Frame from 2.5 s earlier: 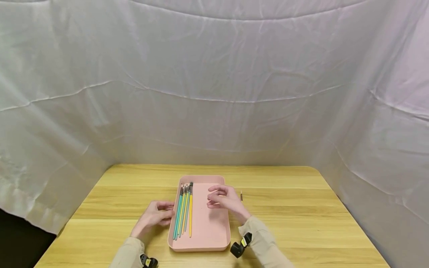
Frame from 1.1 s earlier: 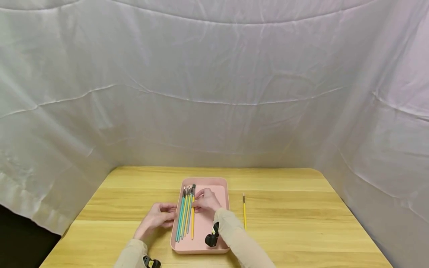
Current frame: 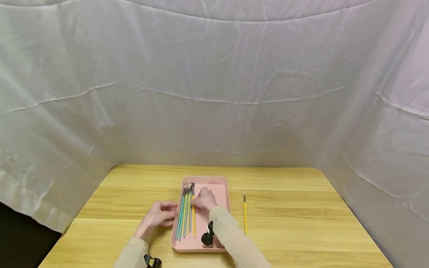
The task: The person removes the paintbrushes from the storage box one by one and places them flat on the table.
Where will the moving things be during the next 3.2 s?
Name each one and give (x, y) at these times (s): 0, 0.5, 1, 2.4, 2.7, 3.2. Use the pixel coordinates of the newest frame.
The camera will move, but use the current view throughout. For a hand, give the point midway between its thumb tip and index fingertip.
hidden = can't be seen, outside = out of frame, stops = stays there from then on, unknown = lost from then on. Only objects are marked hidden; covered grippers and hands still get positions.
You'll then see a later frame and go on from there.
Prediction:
thick yellow paintbrush: (194, 211) (194, 211) (194, 211) (199, 209) (201, 209) (211, 209)
right hand: (194, 204) (193, 205) (193, 204) (198, 201) (200, 199) (211, 198)

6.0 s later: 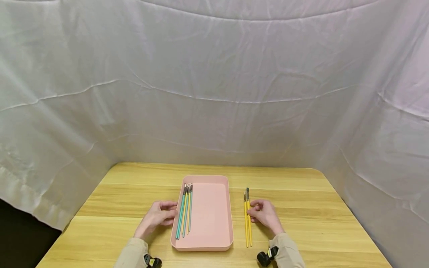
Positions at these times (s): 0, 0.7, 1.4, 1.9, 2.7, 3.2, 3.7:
right hand: (250, 209) (249, 210) (249, 208) (247, 202) (235, 199) (222, 197) (208, 195)

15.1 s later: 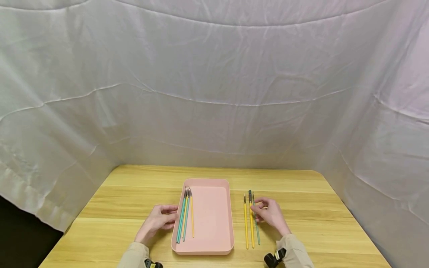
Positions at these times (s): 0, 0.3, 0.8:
right hand: (253, 205) (249, 204) (237, 202)

